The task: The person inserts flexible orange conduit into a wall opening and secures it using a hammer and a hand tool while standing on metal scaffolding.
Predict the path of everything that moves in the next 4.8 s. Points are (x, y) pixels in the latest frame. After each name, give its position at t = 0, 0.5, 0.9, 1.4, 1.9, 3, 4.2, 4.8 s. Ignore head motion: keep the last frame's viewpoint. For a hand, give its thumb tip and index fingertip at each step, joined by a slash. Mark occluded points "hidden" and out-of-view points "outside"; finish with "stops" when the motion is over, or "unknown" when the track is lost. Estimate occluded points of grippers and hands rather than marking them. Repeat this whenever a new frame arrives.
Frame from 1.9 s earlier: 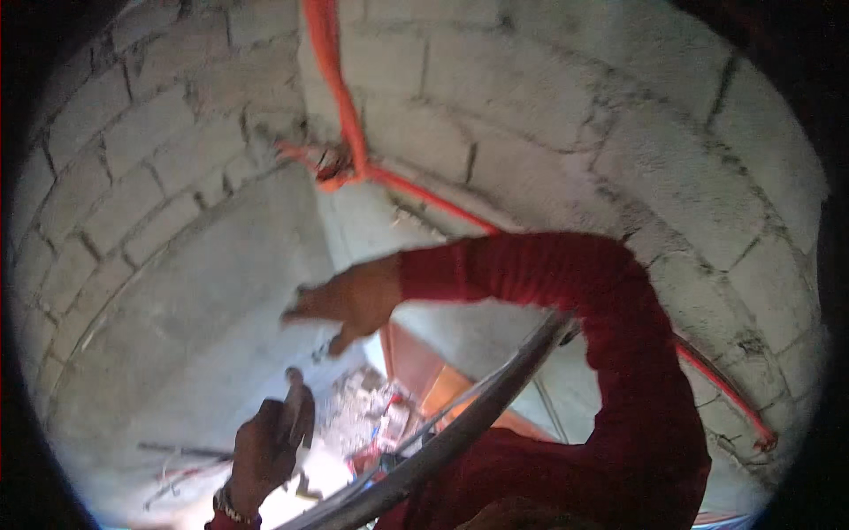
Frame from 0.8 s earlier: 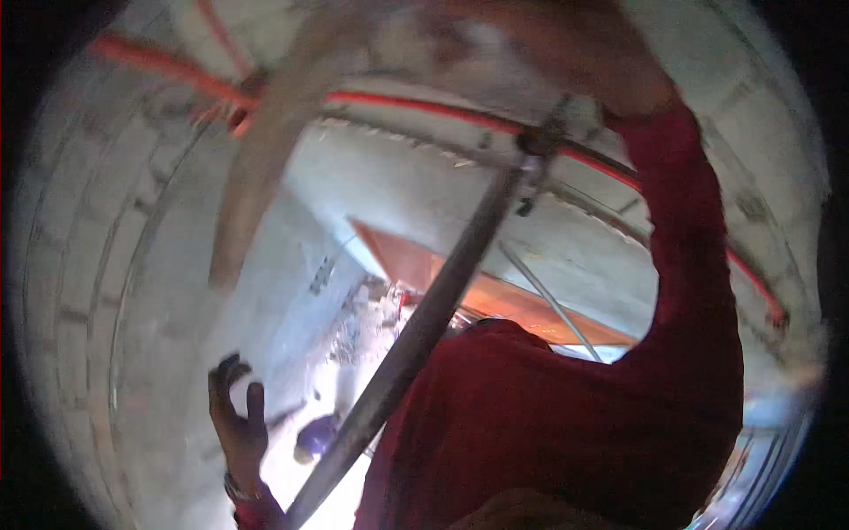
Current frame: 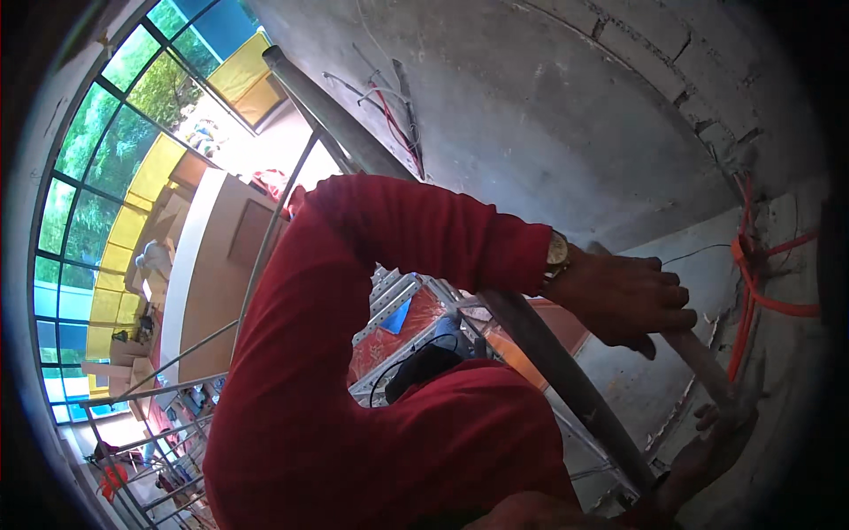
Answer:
claw hammer: (690, 350) (715, 235) (357, 85) (256, 105) (277, 101) (285, 100) hidden (310, 82)
red-handled pliers: (676, 524) (676, 524) (676, 524) (676, 524) (676, 524) (676, 524) (676, 524) (647, 519)
left hand: (648, 360)/(676, 326) (695, 283)/(689, 242) outside (274, 94)/(270, 108) (289, 98)/(283, 108) (299, 99)/(301, 109) (421, 129)/(420, 111) (545, 260)/(576, 242)
right hand: (738, 413)/(743, 392) (662, 386)/(676, 344) (555, 423)/(587, 370) (557, 423)/(588, 373) (556, 425)/(585, 374) (559, 425)/(586, 373) (662, 467)/(680, 463) (636, 513)/(640, 515)

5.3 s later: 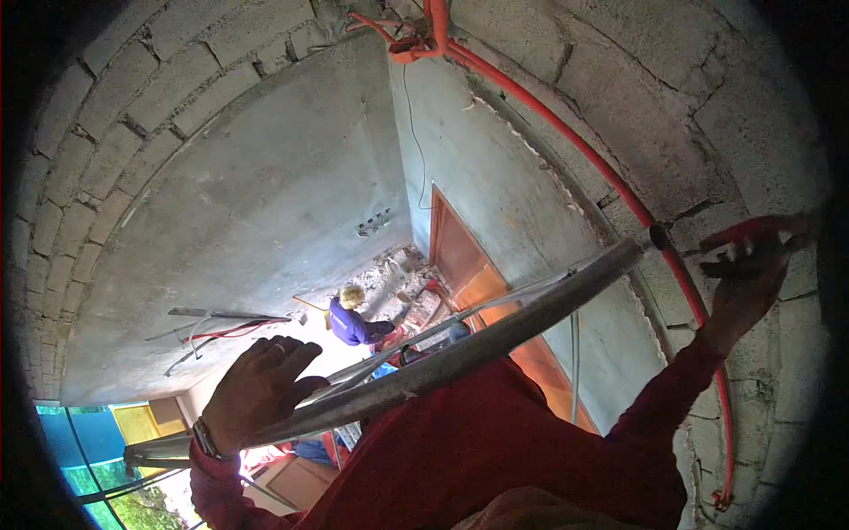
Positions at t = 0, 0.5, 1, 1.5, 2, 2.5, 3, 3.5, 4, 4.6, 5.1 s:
red-handled pliers: (756, 245) (610, 83) (451, 47) (399, 79) (423, 88) (442, 142) (431, 62) (433, 82) (434, 99) (426, 75) (424, 74)
orange flexible conduit with junction box: (439, 20) (439, 20) (429, 18) (330, 98) (325, 124) (272, 108) (355, 118) (357, 125) (261, 101) (308, 121) (261, 109)
left hand: (323, 384)/(313, 357) (331, 393)/(329, 371) (377, 302)/(373, 267) (383, 93)/(358, 82) (352, 90)/(368, 105) (304, 75)/(318, 85) (391, 93)/(396, 104) (389, 100)/(396, 109) (296, 71)/(310, 83) (346, 88)/(357, 100) (305, 73)/(319, 86)
right hand: (777, 261)/(771, 232) (588, 62)/(584, 66) (433, 40)/(431, 45) (371, 94)/(383, 93) (403, 91)/(408, 95) (426, 142)/(429, 142) (422, 69)/(419, 51) (412, 36)/(416, 18) (420, 108)/(422, 97) (408, 70)/(413, 70) (417, 80)/(424, 74)

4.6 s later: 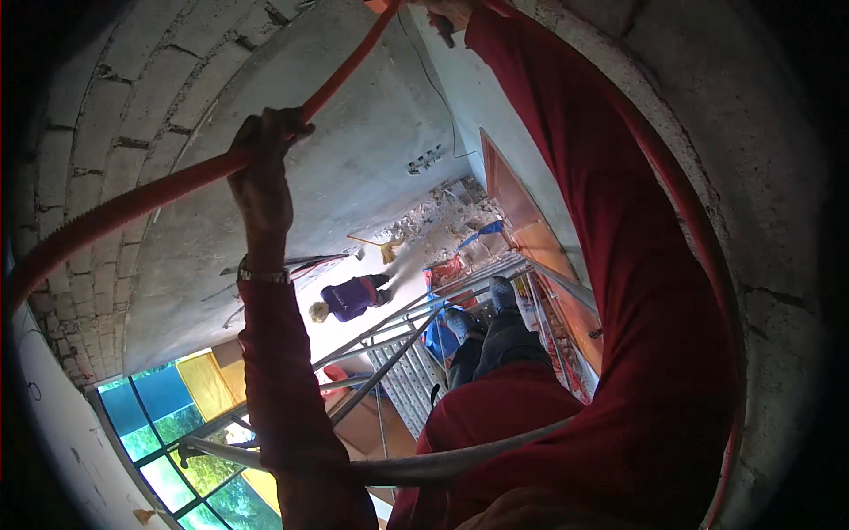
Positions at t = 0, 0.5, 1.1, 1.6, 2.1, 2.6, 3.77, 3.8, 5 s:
red-handled pliers: (438, 19) (434, 18) (430, 18) (430, 29) (422, 8) outside (439, 29) (438, 31) (506, 250)
orange flexible conduit with junction box: (252, 154) (200, 151) (215, 170) (223, 170) (253, 169) (310, 140) (291, 140) (289, 142) (277, 157)
left hand: (266, 115)/(293, 120) (211, 113)/(240, 116) (226, 131)/(250, 137) (233, 131)/(257, 134) (266, 133)/(289, 137) (330, 101)/(348, 118) (310, 99)/(328, 117) (310, 101)/(328, 115) (294, 120)/(312, 129)
right hand: (413, 16)/(422, 13) (431, 23)/(440, 15) (418, 16)/(422, 15) (415, 42)/(423, 28) (419, 16)/outside (395, 16)/(389, 2) (409, 31)/(390, 16) (408, 32)/(392, 18) (498, 264)/(496, 251)

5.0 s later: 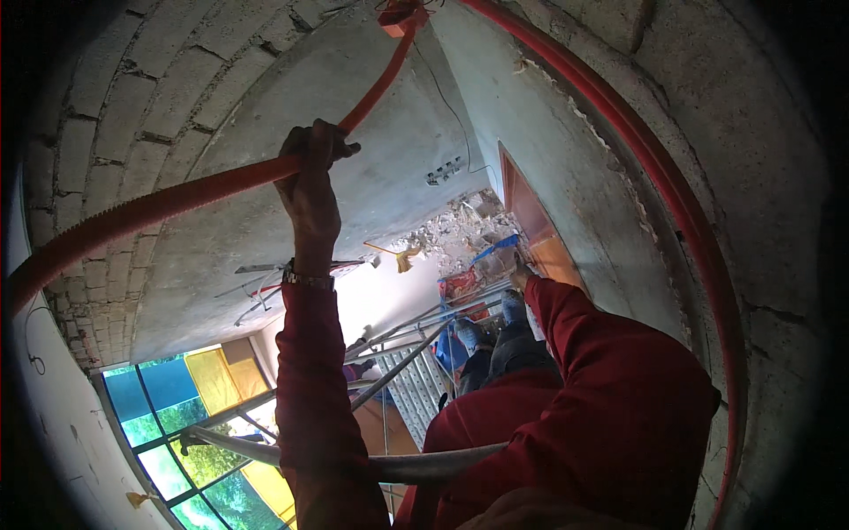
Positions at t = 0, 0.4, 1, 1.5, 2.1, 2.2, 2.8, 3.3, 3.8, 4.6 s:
red-handled pliers: (519, 264) (505, 215) (463, 74) (440, 38) (455, 25) (449, 26) (440, 27) (447, 27) (438, 33) (448, 33)
orange flexible conduit with junction box: (300, 162) (261, 171) (303, 169) (307, 183) (261, 178) (252, 189) (284, 166) (290, 173) (294, 176) (298, 171)
left hand: (317, 128)/(333, 137) (275, 139)/(295, 145) (322, 135)/(340, 143) (333, 144)/(343, 160) (283, 146)/(302, 154) (278, 150)/(294, 157) (309, 131)/(323, 147) (314, 141)/(329, 151) (319, 139)/(337, 146) (321, 139)/(337, 146)
right hand: (510, 277)/(509, 265) (495, 223)/(500, 225) (448, 80)/(452, 80) (428, 29)/(438, 37) (450, 37)/(459, 30) (448, 39)/(454, 30) (429, 19)/(435, 33) (430, 19)/(436, 32) (424, 25)/(431, 35) (434, 26)/(440, 34)

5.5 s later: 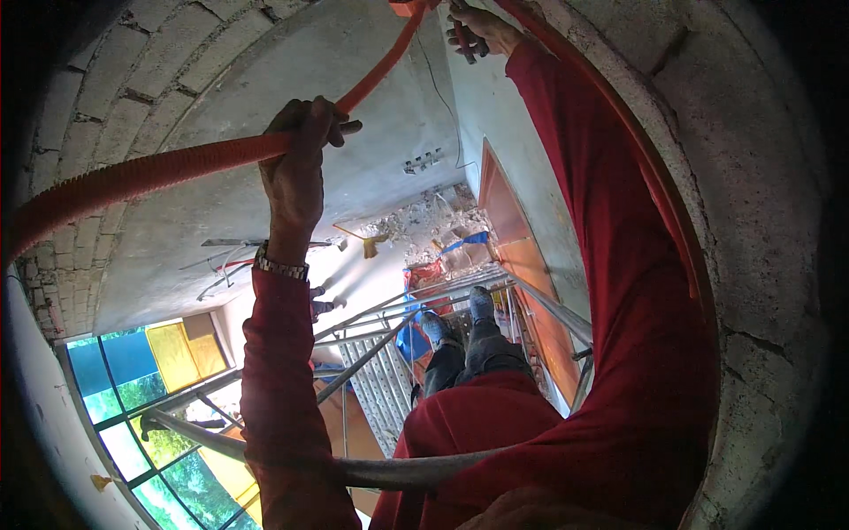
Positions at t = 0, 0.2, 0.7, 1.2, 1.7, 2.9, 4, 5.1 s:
red-handled pliers: (462, 26) (464, 26) (461, 26) (450, 28) (459, 23) (446, 32) (404, 60) (391, 60)
orange flexible conduit with junction box: (285, 143) (286, 143) (286, 141) (284, 146) (290, 140) (277, 168) (198, 185) (210, 185)
left hand: (319, 105)/(336, 115) (320, 105)/(338, 118) (322, 101)/(337, 118) (320, 105)/(335, 118) (326, 104)/(339, 117) (308, 131)/(323, 143) (212, 149)/(225, 156) (226, 149)/(242, 156)
right hand: (450, 14)/(452, 20) (449, 14)/(452, 20) (446, 15)/(449, 19) (438, 13)/(437, 21) (444, 15)/(444, 23) (432, 28)/(435, 32) (408, 78)/(413, 54) (376, 46)/(382, 57)

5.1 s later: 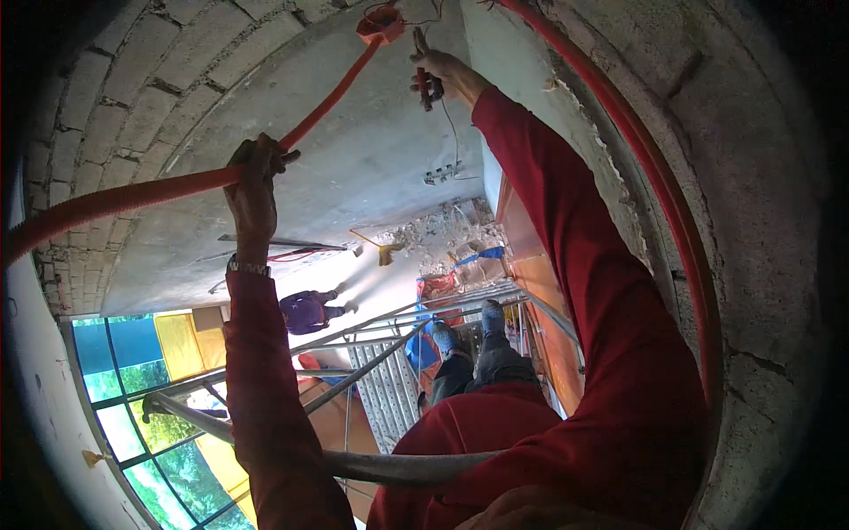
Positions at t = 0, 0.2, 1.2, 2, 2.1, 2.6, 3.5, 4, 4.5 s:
red-handled pliers: (424, 69) (436, 59) (471, 63) (412, 58) (418, 51) (422, 50) (453, 54) (456, 55) (463, 35)
orange flexible conduit with junction box: (243, 172) (250, 163) (260, 169) (261, 178) (269, 174) (282, 180) (305, 168) (278, 169) (299, 188)
left hand: (262, 139)/(277, 148) (269, 134)/(279, 148) (287, 131)/(299, 147) (291, 141)/(305, 155) (298, 140)/(312, 155) (319, 141)/(330, 153) (329, 135)/(343, 146) (305, 137)/(317, 153) (337, 147)/(348, 161)
right hand: (411, 55)/(416, 65) (416, 52)/(421, 61) (458, 57)/(458, 64) (401, 41)/(405, 51) (403, 39)/(406, 48) (414, 37)/(416, 46) (453, 56)/(455, 63) (453, 57)/(447, 61) (449, 43)/(447, 44)

